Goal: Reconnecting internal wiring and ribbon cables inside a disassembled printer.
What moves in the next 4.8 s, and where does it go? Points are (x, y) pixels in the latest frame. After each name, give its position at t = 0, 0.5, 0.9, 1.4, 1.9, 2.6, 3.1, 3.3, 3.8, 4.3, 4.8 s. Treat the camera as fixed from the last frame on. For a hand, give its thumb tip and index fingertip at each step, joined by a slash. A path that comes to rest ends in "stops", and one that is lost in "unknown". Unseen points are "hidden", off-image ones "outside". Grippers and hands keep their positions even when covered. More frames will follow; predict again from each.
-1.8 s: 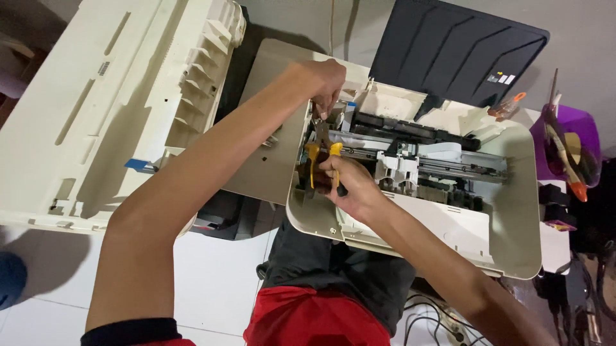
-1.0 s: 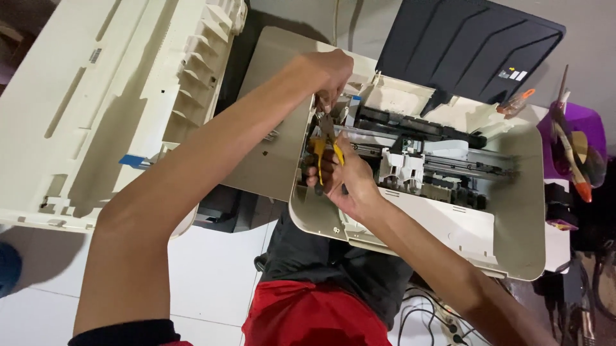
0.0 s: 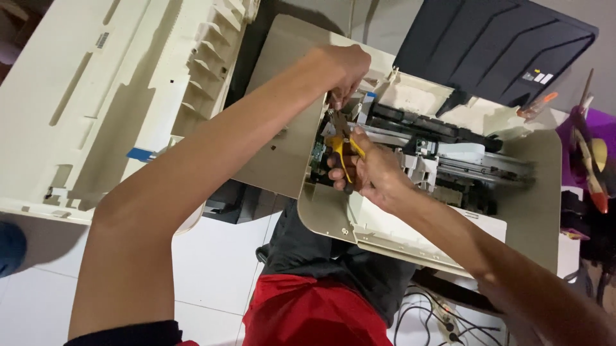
yellow-handled pliers: (344, 144) (355, 145) (361, 146) (367, 143) (376, 132) (389, 131) (374, 150) (364, 147) (358, 144) (361, 144) (365, 146)
left hand: (338, 111)/(337, 104) (341, 112)/(344, 100) (343, 111)/(345, 96) (340, 108)/(345, 96) (341, 103)/(347, 89) (333, 101)/(345, 96) (334, 103)/(344, 100) (339, 96)/(346, 99) (335, 112)/(343, 108) (332, 107)/(344, 105) (331, 105)/(345, 102)
right hand: (356, 127)/(337, 147) (367, 126)/(348, 149) (368, 125)/(353, 150) (372, 122)/(364, 153) (375, 113)/(372, 141) (387, 138)/(385, 138) (375, 151)/(368, 164) (362, 147)/(358, 155) (360, 144)/(354, 152) (362, 133)/(357, 148) (369, 134)/(359, 161)

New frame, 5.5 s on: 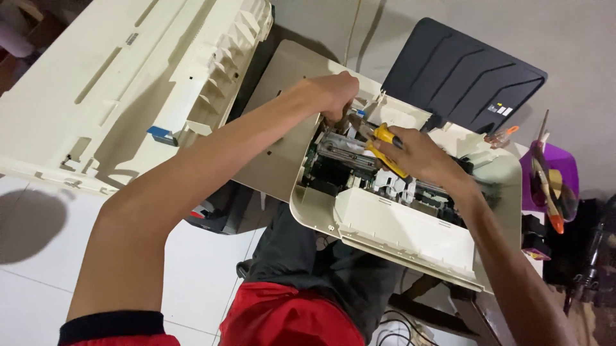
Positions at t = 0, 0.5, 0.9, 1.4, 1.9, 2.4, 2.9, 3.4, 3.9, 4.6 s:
yellow-handled pliers: (377, 138) (363, 150) (385, 147) (399, 143) (387, 152) (385, 153) (383, 155) (379, 155) (376, 158) (346, 159)
left hand: (331, 120)/(338, 112) (332, 117)/(338, 119) (325, 114)/(334, 114) (325, 114)/(331, 123) (331, 117)/(335, 125) (333, 116)/(336, 121) (338, 126)/(341, 126) (341, 116)/(345, 117) (339, 117)/(346, 116) (342, 125)/(339, 111)
right hand: (377, 145)/(382, 151) (363, 143)/(359, 153) (387, 139)/(380, 149) (403, 137)/(391, 142) (388, 142)/(382, 156) (384, 136)/(388, 163) (382, 143)/(385, 160) (377, 146)/(378, 160) (381, 153)/(369, 166) (348, 156)/(346, 164)

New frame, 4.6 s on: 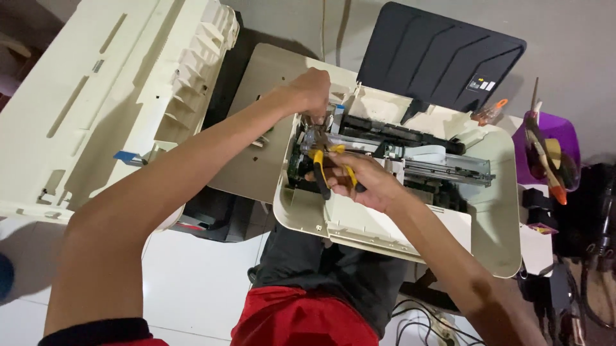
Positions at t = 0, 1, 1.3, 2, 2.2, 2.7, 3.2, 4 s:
yellow-handled pliers: (326, 157) (313, 152) (312, 150) (311, 152) (310, 153) (312, 150) stops
left hand: (324, 122)/(320, 108) (320, 128)/(317, 101) (320, 126)/(317, 102) (315, 120)/(316, 99) (315, 120)/(317, 106) (320, 123)/(319, 106) (318, 120)/(308, 122) (323, 116)/(316, 106)
right hand: (328, 154)/(328, 162) (311, 154)/(313, 160) (310, 154)/(311, 158) (312, 155)/(308, 158) (314, 152)/(301, 150) (321, 147)/(301, 145) (320, 151)/(309, 142) (322, 146)/(315, 151)

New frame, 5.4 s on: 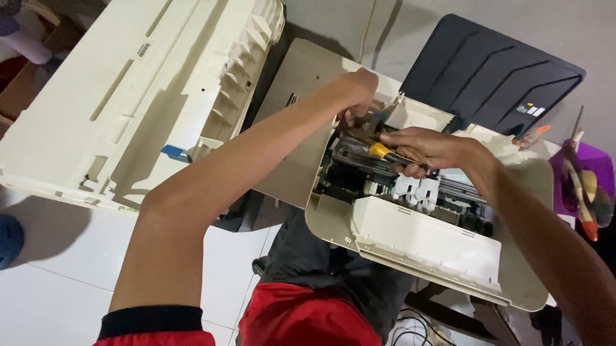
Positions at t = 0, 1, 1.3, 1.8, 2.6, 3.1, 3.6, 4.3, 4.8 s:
yellow-handled pliers: (381, 149) (375, 162) (374, 158) (394, 152) (373, 169) (384, 164) (395, 160) (389, 166) (364, 163)
left hand: (354, 112)/(361, 100) (350, 126)/(352, 101) (353, 126)/(354, 99) (352, 124)/(357, 120) (353, 128)/(358, 124) (347, 121)/(353, 119) (349, 120)/(353, 126) (347, 127)/(352, 123) (344, 122)/(348, 122)
right hand: (380, 135)/(381, 150) (378, 159)/(364, 163) (378, 155)/(363, 161) (398, 151)/(384, 155) (373, 181)/(363, 173) (392, 177)/(379, 166) (401, 174)/(386, 165) (396, 180)/(383, 168) (361, 178)/(351, 168)

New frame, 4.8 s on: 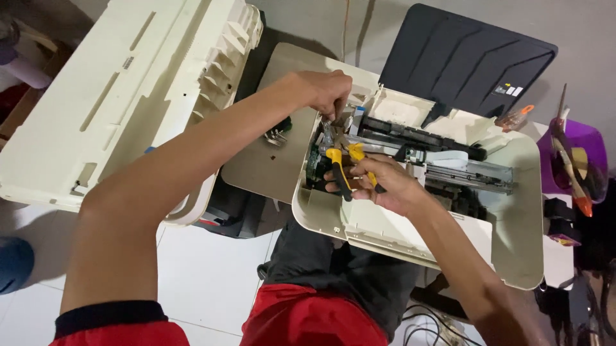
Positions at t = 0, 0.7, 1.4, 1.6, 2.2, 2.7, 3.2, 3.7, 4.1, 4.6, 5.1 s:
yellow-handled pliers: (345, 157) (332, 154) (331, 156) (329, 155) (324, 157) (332, 154) (348, 155) (356, 151) (361, 143) (371, 143) (369, 148)
right hand: (342, 170)/(333, 163) (327, 169)/(326, 158) (329, 167)/(324, 163) (332, 158)/(330, 162) (335, 144)/(321, 160) (340, 143)/(331, 158) (346, 141)/(350, 163) (351, 138)/(359, 165) (346, 132)/(368, 150) (362, 131)/(373, 151) (368, 136)/(379, 151)

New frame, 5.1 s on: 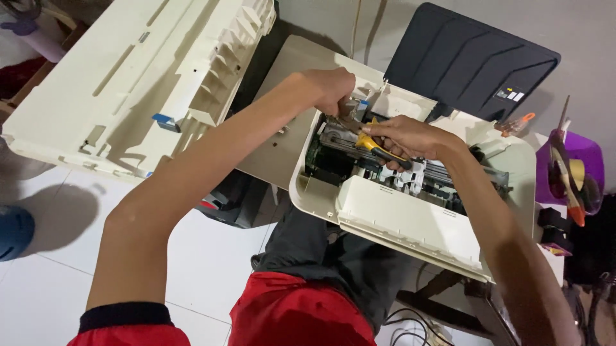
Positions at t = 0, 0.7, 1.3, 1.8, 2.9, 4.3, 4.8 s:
yellow-handled pliers: (367, 139) (416, 141) (419, 130) (420, 145) (410, 141) (407, 133) (365, 119)
small metal hex key: hidden (399, 107) (340, 77) (293, 132) hidden hidden hidden
left hand: (332, 117)/(335, 109) (402, 95)/(396, 99) (333, 66)/(338, 67) (287, 124)/(289, 132) (289, 132)/(292, 131) (321, 116)/(327, 109) (363, 129)/(362, 122)
right hand: (367, 127)/(376, 143) (421, 129)/(412, 148) (414, 133)/(423, 140) (413, 153)/(431, 149) (405, 152)/(424, 138) (405, 143)/(413, 132) (364, 105)/(379, 112)

